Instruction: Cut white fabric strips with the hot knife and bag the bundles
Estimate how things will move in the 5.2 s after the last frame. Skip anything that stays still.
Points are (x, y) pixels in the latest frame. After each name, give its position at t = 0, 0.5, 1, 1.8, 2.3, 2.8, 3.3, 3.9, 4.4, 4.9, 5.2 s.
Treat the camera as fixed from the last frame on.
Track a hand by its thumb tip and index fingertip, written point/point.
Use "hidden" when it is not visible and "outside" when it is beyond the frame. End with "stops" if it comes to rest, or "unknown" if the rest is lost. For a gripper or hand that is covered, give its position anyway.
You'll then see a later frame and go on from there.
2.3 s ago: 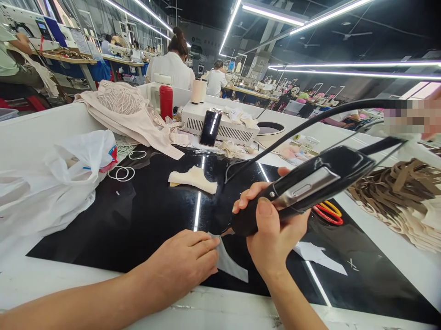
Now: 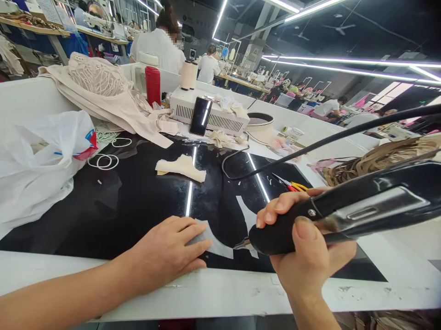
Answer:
black corded hot knife: (355, 211) (351, 216) (358, 225) (264, 187) (249, 187) (243, 188) (240, 194) (235, 195) (228, 198) (225, 205) (223, 202)
sheer mesh fabric piece: (210, 239) (211, 240) (211, 240) (197, 247) (193, 245) (191, 247) (186, 249) (182, 250) (179, 250) (169, 252) (167, 252)
left hand: (206, 260)/(209, 244) (206, 260)/(209, 246) (205, 260)/(210, 245) (164, 250)/(172, 236) (167, 252)/(168, 249) (167, 253)/(166, 250) (160, 256)/(164, 255) (152, 265)/(165, 257) (154, 265)/(165, 258) (149, 258)/(159, 251) (152, 261)/(164, 250)
right hand: (290, 212)/(309, 194) (285, 213)/(303, 197) (295, 224)/(310, 206) (212, 199)/(235, 179) (200, 198)/(224, 178) (195, 199)/(218, 179) (191, 205)/(215, 184) (184, 205)/(211, 183) (177, 209)/(202, 186) (177, 220)/(204, 192) (172, 221)/(199, 192)

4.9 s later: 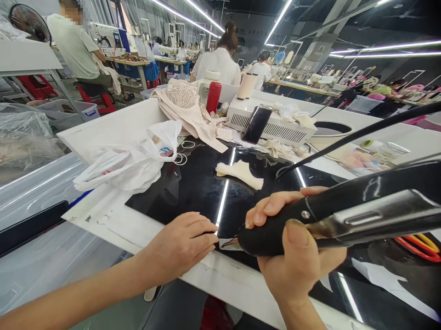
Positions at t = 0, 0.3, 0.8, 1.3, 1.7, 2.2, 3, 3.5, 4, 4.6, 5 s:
black corded hot knife: (351, 210) (346, 208) (409, 212) (382, 198) (373, 197) (375, 207) (364, 212) (421, 218) (406, 198) (384, 192) (380, 197)
sheer mesh fabric piece: (231, 245) (229, 244) (253, 246) (256, 244) (254, 244) (253, 246) (244, 244) (245, 231) (239, 224) stops
left hand: (215, 243)/(221, 242) (216, 247)/(224, 242) (232, 242)/(253, 232) (235, 257)/(258, 233) (237, 264)/(260, 232) (234, 268)/(260, 234) (234, 268)/(258, 235) (229, 221)/(226, 223) (240, 237)/(249, 218) (238, 259)/(251, 225) (238, 261)/(252, 224)
right hand: (284, 214)/(309, 195) (279, 213)/(302, 194) (340, 203)/(373, 189) (319, 193)/(346, 182) (315, 196)/(339, 183) (322, 207)/(341, 189) (308, 216)/(327, 193) (352, 209)/(381, 194) (326, 194)/(356, 184) (314, 193)/(342, 182) (310, 197)/(336, 185)

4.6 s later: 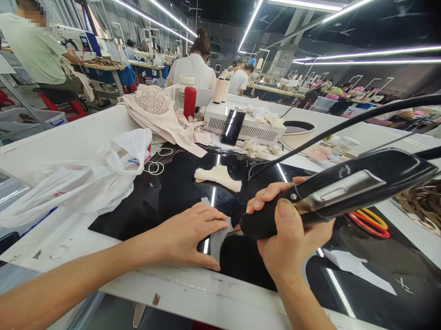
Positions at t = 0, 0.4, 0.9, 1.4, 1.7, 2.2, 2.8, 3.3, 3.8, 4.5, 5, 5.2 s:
sheer mesh fabric piece: (219, 233) (220, 235) (221, 234) (221, 234) (220, 235) (230, 232) (228, 243) (230, 245) (235, 236) (235, 239) (235, 241) (238, 245)
left hand: (220, 270)/(231, 230) (220, 271)/(232, 229) (220, 272)/(232, 229) (220, 270)/(234, 233) (220, 270)/(233, 233) (215, 233)/(220, 236) (219, 259)/(233, 253) (220, 262)/(234, 254) (219, 264)/(235, 250) (219, 270)/(236, 253) (218, 272)/(233, 256) (224, 278)/(235, 255)
right hand: (276, 196)/(299, 183) (272, 201)/(294, 186) (272, 202)/(293, 186) (281, 221)/(297, 199) (280, 224)/(296, 203) (312, 217)/(334, 200) (295, 213)/(316, 196) (293, 221)/(315, 203) (299, 207)/(324, 193) (290, 222)/(310, 204) (298, 231)/(317, 208) (328, 214)/(355, 201)

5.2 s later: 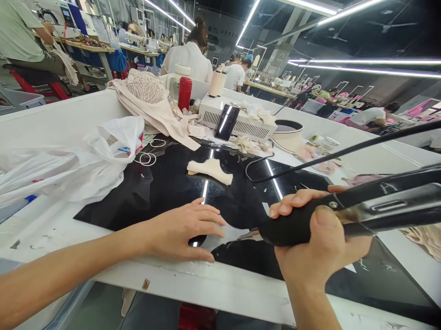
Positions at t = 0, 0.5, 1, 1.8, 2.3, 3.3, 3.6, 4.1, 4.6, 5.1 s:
black corded hot knife: (362, 207) (361, 209) (377, 211) (367, 183) (371, 181) stops
sheer mesh fabric piece: (227, 234) (229, 233) (231, 234) (222, 232) (214, 234) (215, 207) (207, 191) (210, 167) hidden hidden
sheer mesh fabric piece: (266, 209) (266, 209) (266, 209) (266, 209) (266, 209) (266, 209) (266, 209) (266, 209) (266, 209) (265, 235)
left hand: (212, 264)/(224, 243) (213, 270)/(231, 244) (213, 268)/(232, 245) (210, 229)/(213, 223) (211, 222)/(211, 225) (211, 209)/(206, 198) (202, 186)/(199, 177) (207, 163)/(205, 162) (207, 166)/(204, 167) (237, 223)/(240, 224)
right hand: (307, 201)/(331, 190) (304, 204)/(328, 192) (317, 203)/(344, 195) (353, 219)/(393, 212) (225, 215)/(225, 225) (221, 204)/(222, 199) (221, 193)/(218, 197) (220, 170)/(216, 173) (229, 217)/(227, 210) (240, 259)/(239, 243)

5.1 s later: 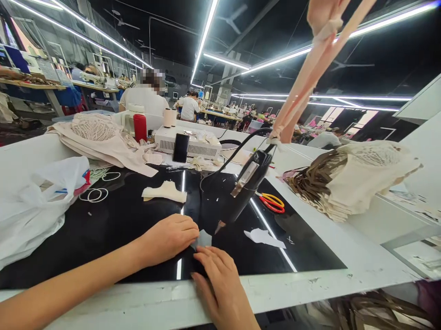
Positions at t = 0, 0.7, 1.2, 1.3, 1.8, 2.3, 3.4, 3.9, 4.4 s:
sheer mesh fabric piece: (203, 239) (185, 248) (182, 252) (171, 244) (171, 244) (171, 244) (171, 244) hidden hidden
white fabric cutout: (264, 238) (260, 235) (232, 243) (231, 244) (232, 247) (245, 251) stops
sheer mesh fabric piece: hidden hidden hidden hidden hidden (292, 243) (218, 264) (211, 262) (212, 263)
left hand: (194, 238)/(197, 239) (170, 249)/(178, 246) (196, 257)/(202, 260) (208, 255)/(215, 254) (216, 253)/(223, 247) (214, 254)/(218, 255) (223, 260)/(205, 270) unknown
right hand: (197, 272)/(194, 257) (252, 238)/(246, 236) (230, 243)/(227, 250) (231, 244)/(226, 251) (234, 247)/(228, 253) (321, 240)/(311, 238) (236, 277)/(226, 270) (238, 285)/(237, 289) (242, 283)/(247, 302)

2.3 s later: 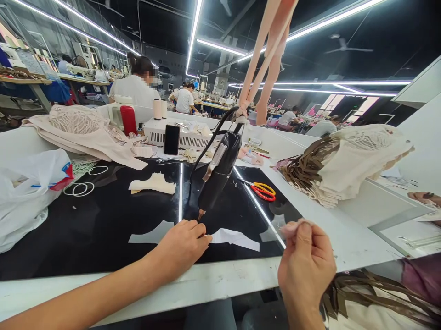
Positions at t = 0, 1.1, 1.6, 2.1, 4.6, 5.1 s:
sheer mesh fabric piece: (276, 228) (201, 251) (195, 249) (196, 250) (170, 243) (172, 235)
left hand: (203, 242)/(207, 243) (205, 247)/(189, 257) unknown
right hand: (303, 224)/(295, 223) (216, 262)/(211, 256) (219, 269)/(220, 273) (223, 267)/(230, 284) (181, 241)/(181, 245) (182, 237)/(176, 237)

